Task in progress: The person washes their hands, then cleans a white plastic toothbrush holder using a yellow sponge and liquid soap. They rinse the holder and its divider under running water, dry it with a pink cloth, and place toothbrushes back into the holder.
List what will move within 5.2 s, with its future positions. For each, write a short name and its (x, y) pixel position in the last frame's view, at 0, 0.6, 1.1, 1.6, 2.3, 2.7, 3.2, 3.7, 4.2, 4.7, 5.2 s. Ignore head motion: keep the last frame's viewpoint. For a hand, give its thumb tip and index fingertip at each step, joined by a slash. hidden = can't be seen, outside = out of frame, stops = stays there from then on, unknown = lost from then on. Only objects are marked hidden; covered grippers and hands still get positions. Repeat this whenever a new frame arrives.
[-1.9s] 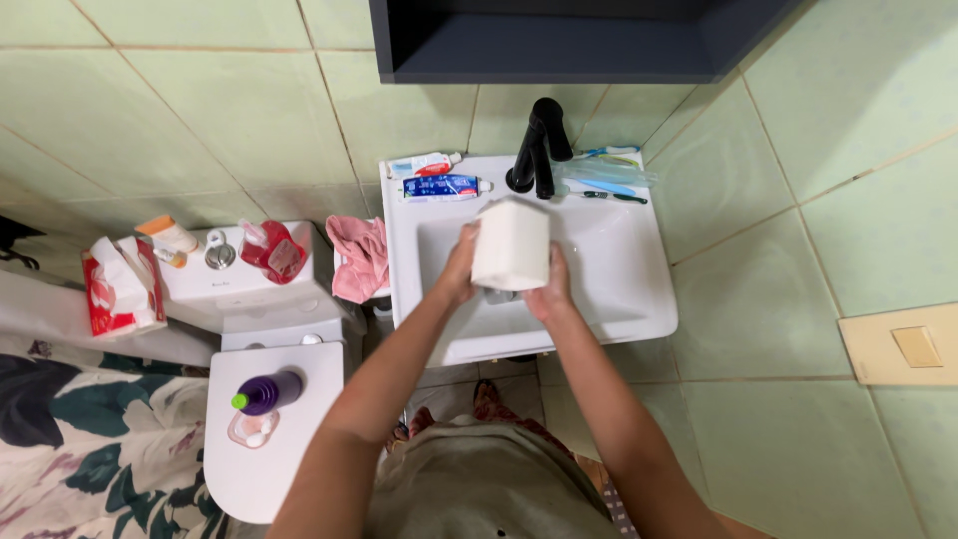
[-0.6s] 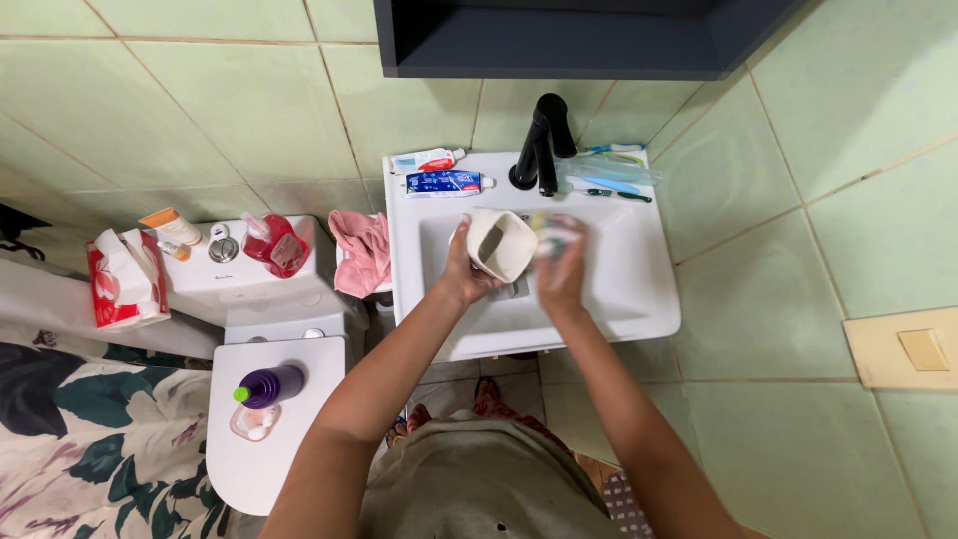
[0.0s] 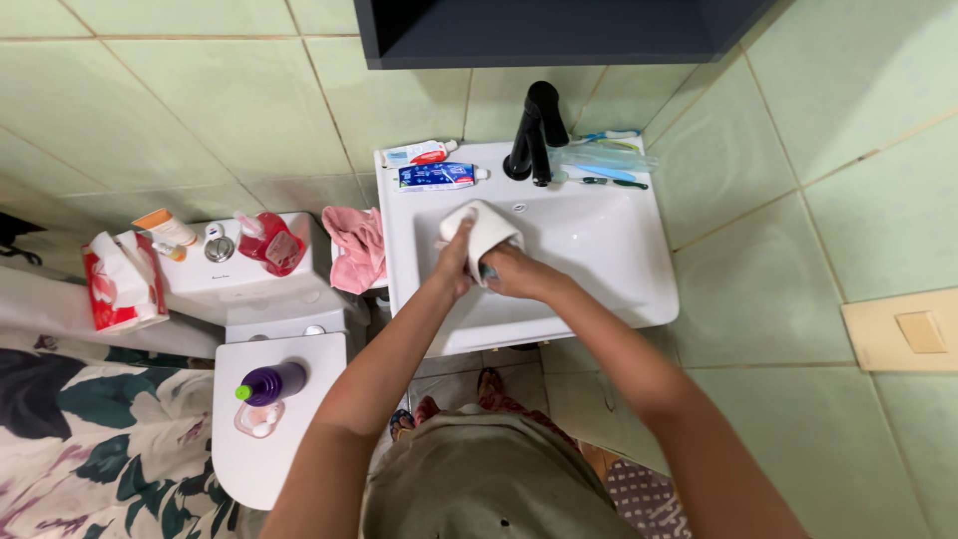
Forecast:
white plastic toothbrush holder: (481, 237) (470, 252) (539, 266) (508, 266) stops
grey plastic divider: (508, 280) (516, 274) (628, 222) (668, 234) (640, 238) (615, 231) (511, 217) (483, 238) (452, 224) (448, 204) (442, 211)
yellow and green sponge: (489, 273) (525, 262) (631, 252) (695, 259) (643, 230) (615, 228) (527, 229) (493, 196) (480, 232) (456, 232) (474, 238)
left hand: (467, 215)/(478, 227) (470, 230)/(473, 247) (540, 224)/(520, 218) (632, 202)/(641, 207) (620, 212)/(619, 231) (591, 208)/(604, 225) (496, 203)/(501, 207) (465, 210)/(469, 205) (460, 215)/(473, 208) (464, 208)/(485, 191) (440, 212)/(450, 194)
right hand: (489, 283)/(477, 265) (520, 276)/(530, 257) (611, 245)/(624, 237) (661, 249)/(683, 252) (617, 258)/(623, 240) (606, 260)/(607, 242) (531, 271)/(522, 259) (511, 214)/(511, 200) (489, 268)/(488, 251) (478, 260)/(473, 241) (485, 263)/(487, 255)

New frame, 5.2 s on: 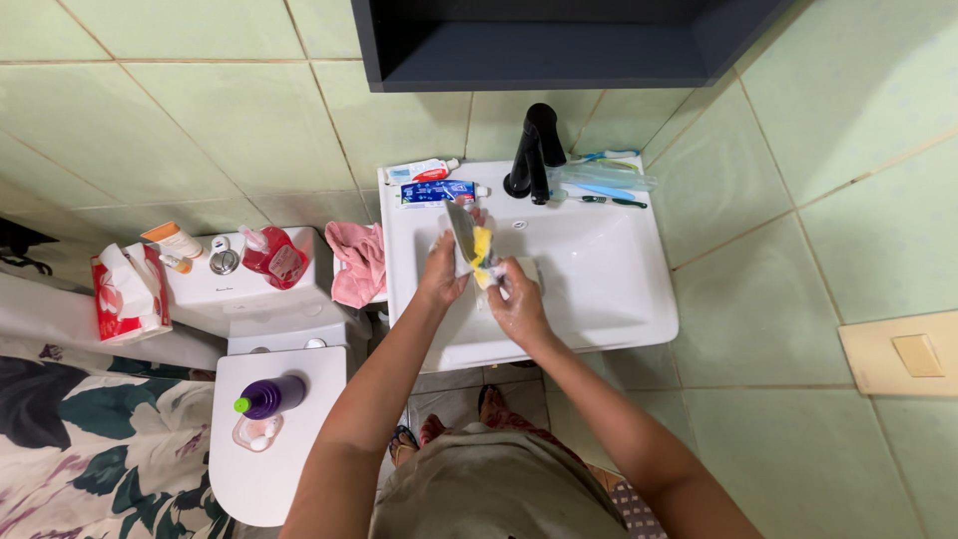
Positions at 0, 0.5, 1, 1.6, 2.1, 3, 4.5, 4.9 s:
white plastic toothbrush holder: (524, 274) (524, 274) (524, 274) (521, 282) (532, 259) (518, 274) (512, 250) (547, 244)
grey plastic divider: (463, 235) (464, 250) (461, 286) (499, 302) stops
yellow and green sponge: (484, 255) (551, 261) (552, 292) stops
left hand: (450, 228)/(460, 211) (470, 234)/(473, 224) (477, 284)/(474, 265) (516, 311)/(501, 253) (539, 289)/(517, 237) (531, 268)/(491, 242) (508, 260)/(478, 238) (526, 285)/(500, 227)
right hand: (493, 279)/(495, 270) (548, 284)/(558, 270) (557, 202)/(560, 208) (576, 175)/(566, 175) (569, 177)/(562, 188) (503, 192)/(515, 216) (542, 229)/(538, 240) (537, 263)/(539, 253)

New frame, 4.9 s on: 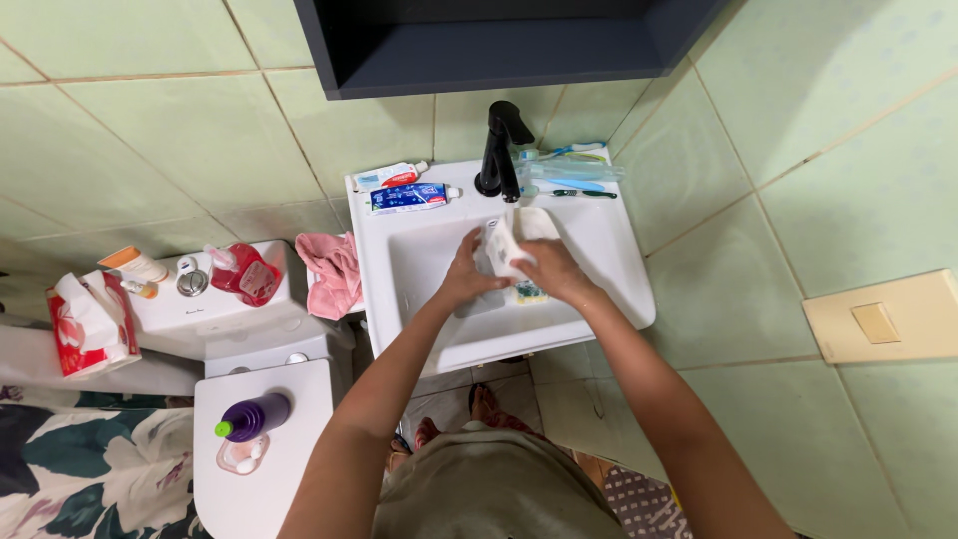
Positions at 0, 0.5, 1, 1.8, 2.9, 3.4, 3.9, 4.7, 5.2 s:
white plastic toothbrush holder: (522, 243) (511, 242) (495, 249) (504, 251) (512, 257) (501, 241) (503, 255) (496, 238) (485, 256)
left hand: (506, 285)/(477, 229) (503, 277)/(495, 217) (481, 255)/(461, 224) (478, 222)/(505, 245) (511, 253)/(495, 245) (503, 272)/(481, 215) (496, 295)/(495, 224) (508, 264)/(478, 207) (495, 301)/(460, 242)
right hand: (514, 262)/(516, 252) (478, 236)/(474, 243) (481, 270)/(493, 252) (483, 245)/(481, 239) (538, 226)/(530, 233) (477, 263)/(484, 253) (471, 265)/(479, 269) (529, 228)/(503, 238) (478, 265)/(500, 212)

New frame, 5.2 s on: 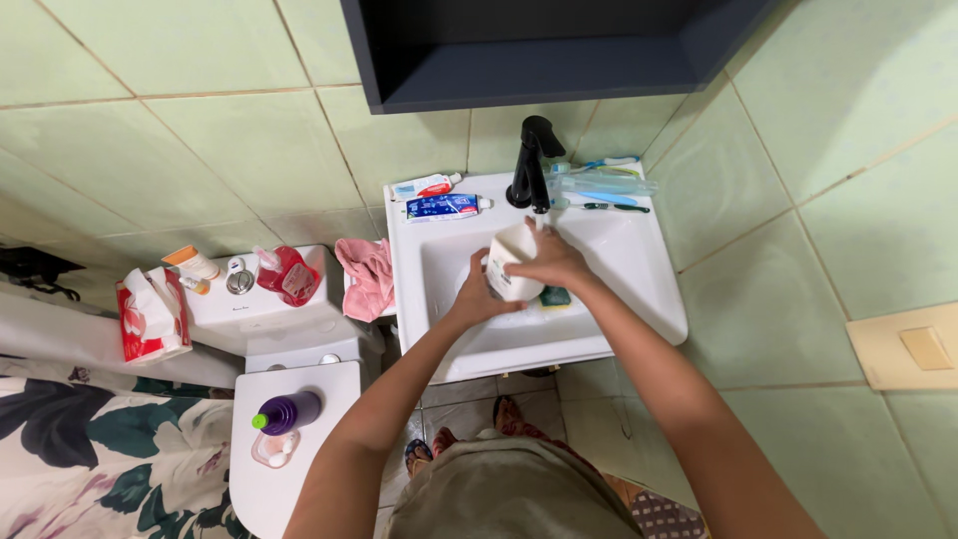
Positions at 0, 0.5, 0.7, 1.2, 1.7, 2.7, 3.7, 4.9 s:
white plastic toothbrush holder: (515, 264) (527, 251) (523, 258) (535, 261) (544, 246) (530, 246) (526, 254) (499, 234)
left hand: (523, 308)/(490, 249) (507, 260)/(515, 256) (498, 239)/(528, 254) (546, 276)/(517, 223) (536, 285)/(521, 224) (530, 282)/(514, 225) (509, 285)/(511, 223) (502, 257)/(470, 199)
right hand: (508, 272)/(530, 221) (518, 278)/(546, 211) (515, 299)/(532, 228) (557, 270)/(531, 267) (512, 262)/(521, 244) (507, 249)/(507, 244) (542, 228)/(517, 243) (512, 288)/(512, 261)

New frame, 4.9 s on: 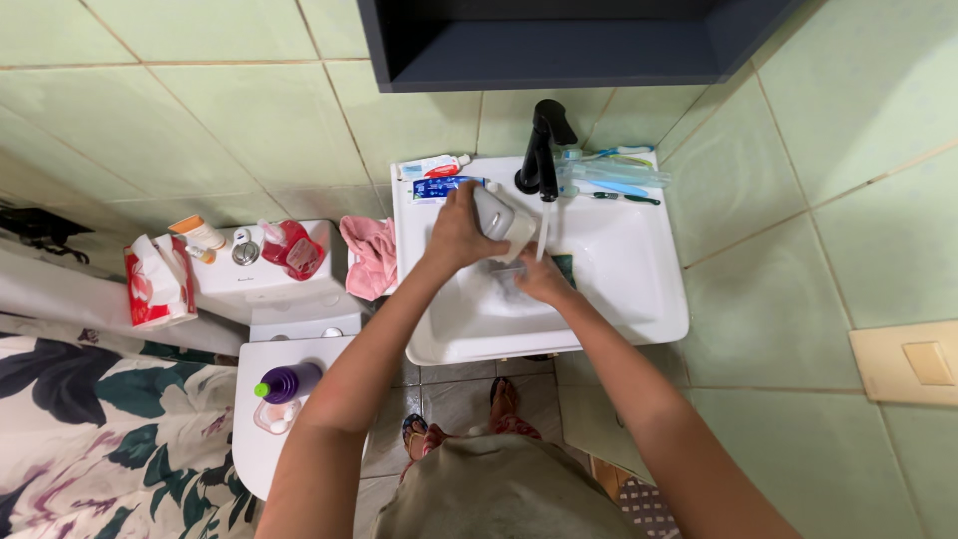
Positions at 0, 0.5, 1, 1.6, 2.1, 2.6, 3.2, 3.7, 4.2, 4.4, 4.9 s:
white plastic toothbrush holder: (503, 223) (424, 205) (419, 198) stops
grey plastic divider: (510, 283) (514, 261) (512, 280) (529, 262) (546, 249) (536, 245) (545, 248) (524, 257) (551, 246) stops
left hand: (504, 247)/(475, 186) (421, 233)/(386, 205) (427, 241)/(393, 186) (433, 249)/(361, 186) (535, 255)/(536, 232) (530, 245)/(535, 240) (539, 252)/(537, 251) (507, 235)/(519, 252) (540, 256)/(535, 236) (545, 245)/(547, 232) (534, 218)/(555, 224)
right hand: (514, 278)/(516, 250) (515, 266)/(515, 248) (511, 283)/(518, 256) (529, 268)/(537, 239) (541, 242)/(561, 227) (533, 235)/(538, 214) (557, 244)/(558, 233) (521, 233)/(529, 224) (563, 248)/(565, 239) (547, 243)/(563, 223) (547, 220)/(537, 223)

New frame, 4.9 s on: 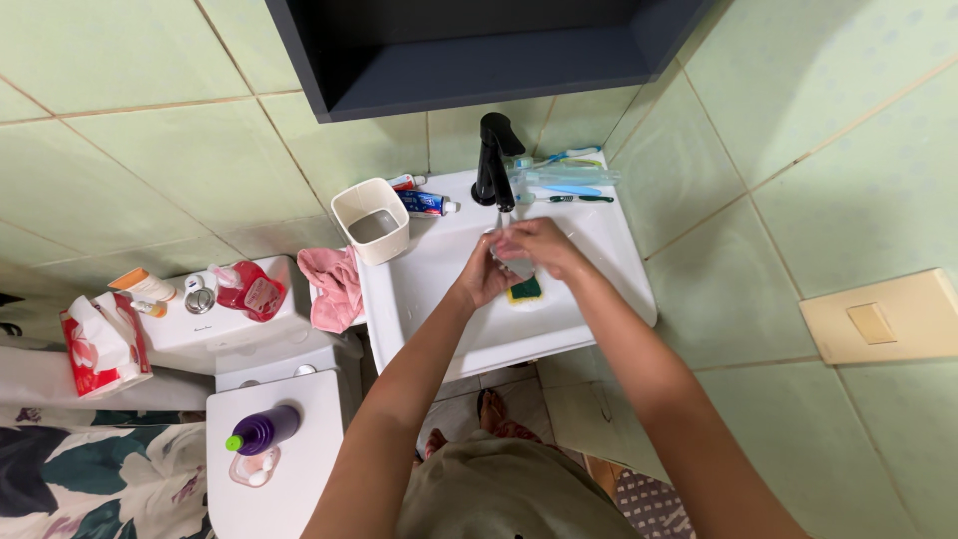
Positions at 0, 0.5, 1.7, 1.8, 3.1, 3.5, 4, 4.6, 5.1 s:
white plastic toothbrush holder: (371, 222) (371, 222) (371, 222) (371, 222) (448, 254) (457, 262) (458, 262) (458, 252) (457, 252)
grey plastic divider: (515, 258) (525, 252) (497, 262) (503, 262) (507, 261) (479, 266) (477, 260) (478, 258) (537, 216)
left hand: (494, 230)/(517, 234) (527, 241)/(533, 244) (496, 283)/(470, 252) (473, 279)/(451, 269) (451, 288)/(426, 230) (454, 295)/(440, 233) (453, 295)/(437, 235) (461, 284)/(441, 227) (454, 288)/(434, 228)
right hand: (507, 230)/(498, 235) (513, 203)/(502, 195) (505, 260)/(502, 240) (512, 257)/(512, 238) (533, 272)/(533, 252) (516, 279)/(508, 271) (514, 275)/(507, 266) (520, 274)/(502, 263) (566, 212)/(564, 190)

